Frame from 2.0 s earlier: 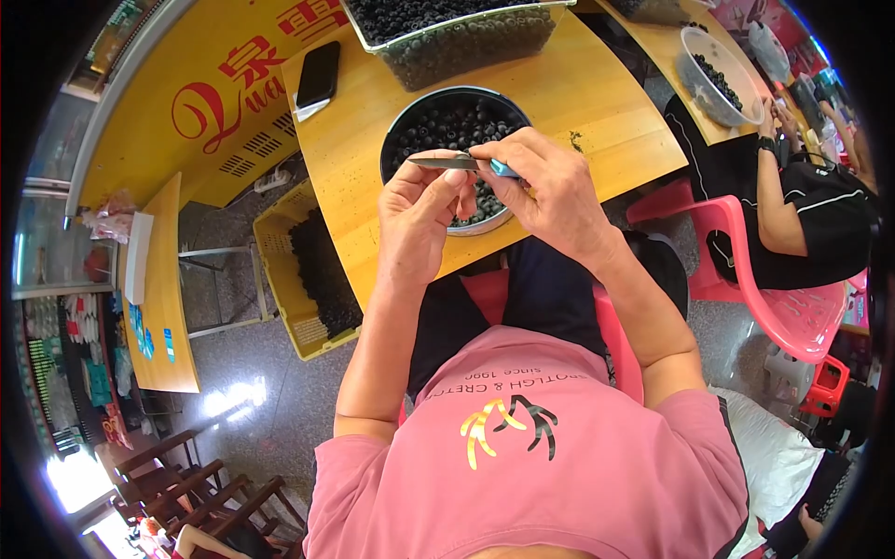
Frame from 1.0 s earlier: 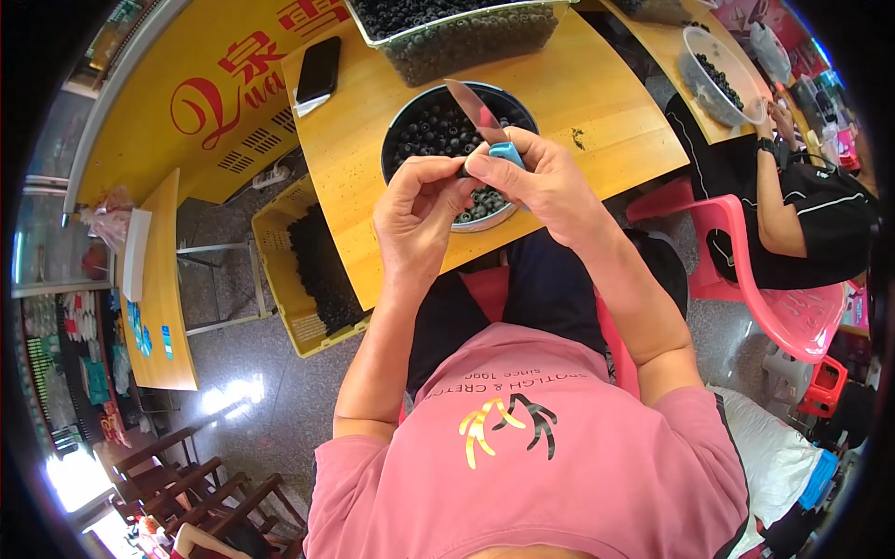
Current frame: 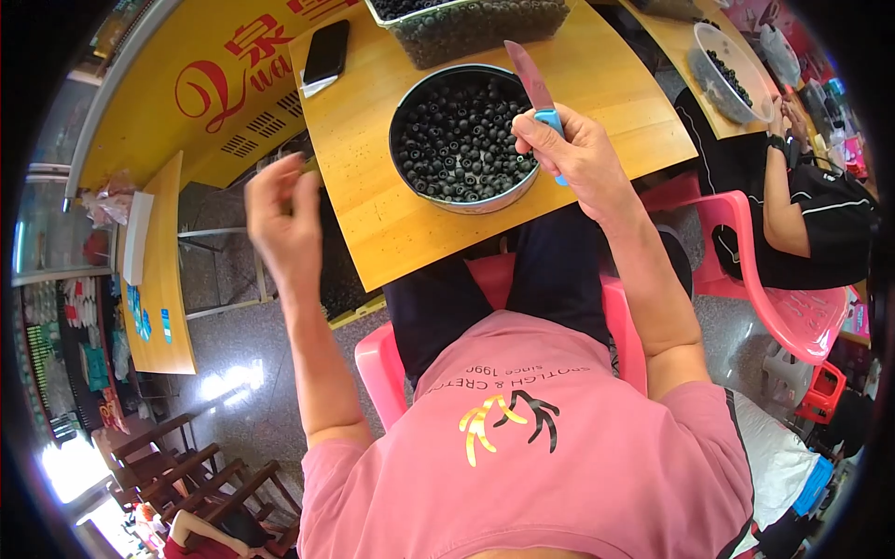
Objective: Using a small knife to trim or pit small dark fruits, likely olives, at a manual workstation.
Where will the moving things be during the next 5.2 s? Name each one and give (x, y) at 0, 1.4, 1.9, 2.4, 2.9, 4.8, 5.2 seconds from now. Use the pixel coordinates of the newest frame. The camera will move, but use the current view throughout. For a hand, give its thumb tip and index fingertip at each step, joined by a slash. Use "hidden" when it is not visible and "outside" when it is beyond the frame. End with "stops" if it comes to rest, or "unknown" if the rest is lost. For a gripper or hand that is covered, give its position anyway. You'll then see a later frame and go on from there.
small knife with blue handle: (541, 102) (531, 100) (525, 98) (522, 97) (518, 96) (507, 112) (526, 109)
left hand: (310, 175)/(296, 158) (487, 139)/(487, 130) (485, 138)/(485, 126) (481, 143)/(479, 131) (472, 146)/(471, 136) (297, 173)/(290, 163) (459, 152)/(456, 145)
right hand: (522, 121)/(517, 130) (509, 124)/(501, 123) (499, 125)/(496, 129) (505, 122)/(496, 137) (498, 127)/(489, 137) (519, 126)/(522, 114) (534, 129)/(536, 118)

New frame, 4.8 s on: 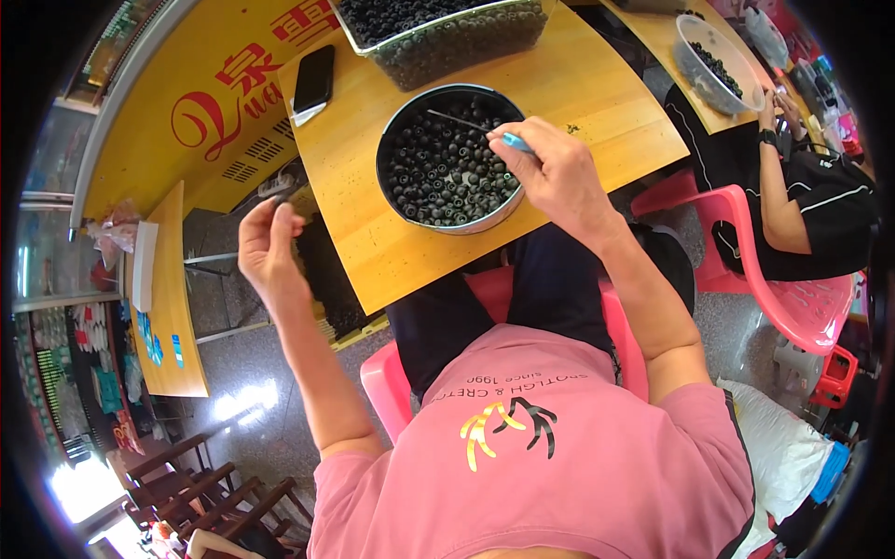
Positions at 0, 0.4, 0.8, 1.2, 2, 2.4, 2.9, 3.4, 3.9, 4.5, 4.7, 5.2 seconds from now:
small knife with blue handle: (488, 131) (507, 127) (527, 128) (498, 127) (487, 130) (487, 125) (466, 165) (470, 132) (481, 136) (487, 134) (506, 133) (517, 135)
small dark olive: hidden hidden hidden (468, 159) (457, 165) (458, 167) (450, 169) (448, 169) (448, 173) (291, 215) hidden hidden
left hand: (291, 206)/(284, 196) (446, 174)/(443, 167) (478, 171)/(462, 173) (452, 155)/(457, 152) (460, 174)/(452, 161) (453, 175)/(455, 163) (446, 172)/(446, 162) (443, 182)/(445, 167) (446, 187)/(445, 165) (301, 220)/(291, 211) (294, 214)/(283, 204) (463, 184)/(458, 176)
right hand: (501, 146)/(504, 132) (516, 147)/(518, 135) (532, 145)/(533, 135) (486, 151)/(476, 150) (469, 153)/(469, 163) (471, 152)/(468, 164) (482, 170)/(485, 154) (485, 155)/(490, 143) (466, 168)/(463, 172) (488, 156)/(494, 154) (503, 155)/(509, 152) (514, 159)/(518, 158)

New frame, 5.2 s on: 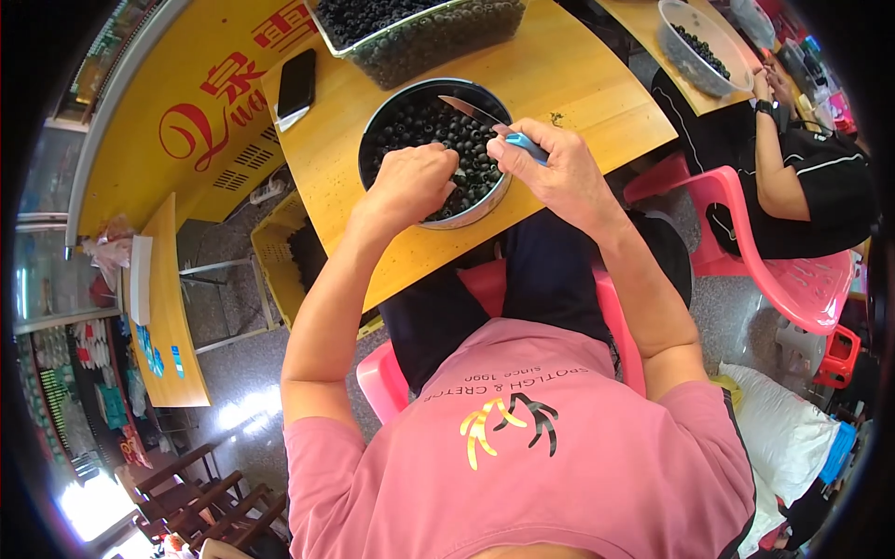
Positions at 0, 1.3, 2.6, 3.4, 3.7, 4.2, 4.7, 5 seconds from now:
small knife with blue handle: (496, 126) (486, 115) (462, 143) (457, 142) (458, 129) (461, 125) (452, 135) (441, 160)
small dark olive: hidden (452, 151) (447, 167) (444, 164) (440, 157) (432, 154) stops
left hand: (448, 179)/(443, 171) (461, 167)/(447, 148) (447, 184)/(443, 166) (445, 178)/(439, 161) (443, 175)/(437, 153) (433, 168)/(430, 152) stops
right hand: (495, 150)/(500, 149) (462, 135)/(455, 136) (483, 150)/(474, 132) (475, 155)/(470, 136) (452, 158)/(456, 157) (451, 143)/(441, 159) (450, 153)/(449, 154) (457, 164)/(455, 149)

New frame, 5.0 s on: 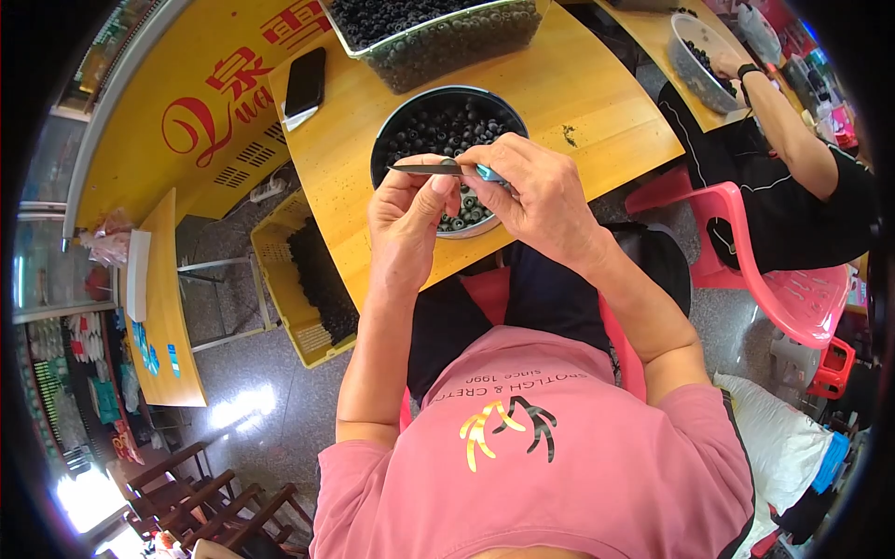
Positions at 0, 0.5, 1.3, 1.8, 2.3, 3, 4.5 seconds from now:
small knife with blue handle: (457, 170) (469, 148) (512, 130) (522, 130) (525, 131) (489, 121) hidden
small dark olive: (449, 165) (457, 192) (295, 205) hidden hidden hidden hidden
left hand: (444, 177)/(444, 160) (454, 203)/(457, 183) (303, 214)/(290, 205) (441, 174)/(436, 169) (442, 184)/(444, 167) (469, 174)/(458, 118) (444, 169)/(440, 155)
right hand: (473, 175)/(473, 160) (484, 160)/(488, 147) (493, 148)/(491, 160) (504, 147)/(499, 153) (510, 152)/(502, 154) (468, 150)/(468, 135) unknown

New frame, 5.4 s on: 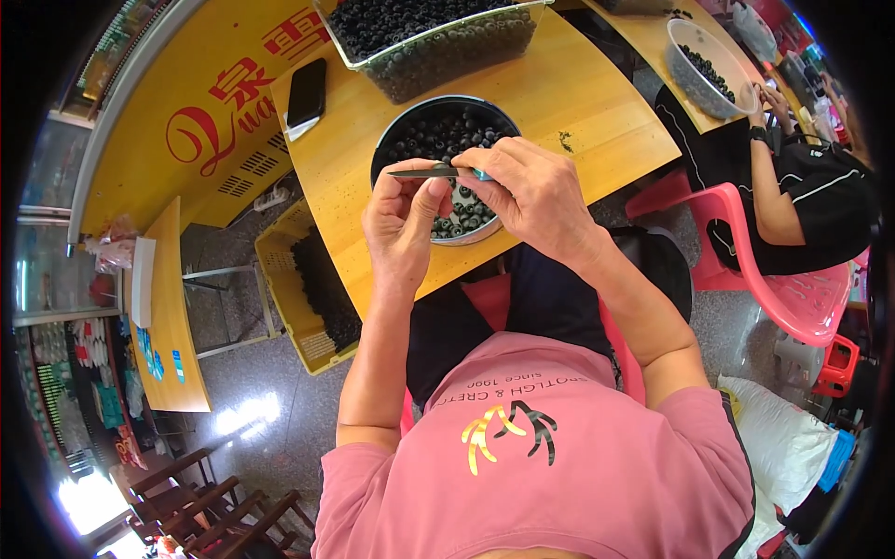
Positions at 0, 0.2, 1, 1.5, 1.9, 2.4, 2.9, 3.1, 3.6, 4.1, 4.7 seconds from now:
small knife with blue handle: (453, 172) (466, 146) (445, 181) (451, 183) (450, 187) (461, 159) (470, 155) (443, 182) (445, 180) (453, 158) (460, 148)
small dark olive: (442, 169) (446, 186) (430, 179) (440, 186) (440, 183) (434, 187) (438, 184) (431, 182) (432, 180) (427, 199) (434, 190)
left hand: (438, 180)/(435, 169) (442, 194)/(438, 179) (430, 191)/(429, 176) (442, 196)/(440, 180) (439, 193)/(437, 177) (433, 198)/(433, 181) (442, 199)/(436, 182) (434, 196)/(427, 181) (431, 192)/(425, 180) (424, 207)/(421, 192) (438, 204)/(428, 187)
right hand: (471, 175)/(470, 158) (482, 157)/(485, 144) (463, 191)/(461, 175) (473, 184)/(467, 167) (474, 190)/(466, 170) (455, 187)/(456, 185) (454, 180)/(454, 182) (458, 196)/(455, 172) (469, 183)/(456, 165) (475, 168)/(471, 155) (445, 175)/(440, 185)

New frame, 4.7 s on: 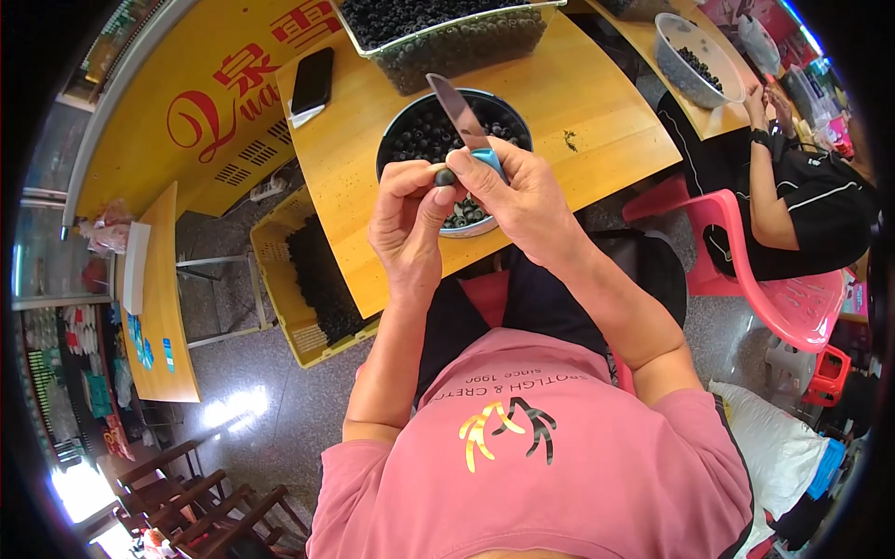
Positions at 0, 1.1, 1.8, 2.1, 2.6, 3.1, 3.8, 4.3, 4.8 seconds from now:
small knife with blue handle: (474, 137) (507, 123) (502, 130) (494, 135) (498, 129) (492, 130) (475, 167) (484, 132) (486, 134)
small dark olive: hidden hidden (466, 153) (457, 156) (464, 164) (465, 165) (455, 165) (443, 170) (453, 173)
left hand: (448, 192)/(438, 175) (419, 191)/(421, 180) (460, 166)/(456, 142) (448, 175)/(442, 155) (466, 180)/(465, 153) (467, 176)/(467, 155) (456, 173)/(456, 157) (440, 184)/(445, 166) (452, 186)/(453, 158)
right hand: (458, 163)/(451, 173) (502, 139)/(491, 147) (495, 147)/(480, 157) (484, 153)/(467, 168) (478, 159)/(471, 158) (481, 156)/(480, 164) (496, 174)/(489, 151) (490, 150)/(498, 139) (469, 163)/(463, 168)

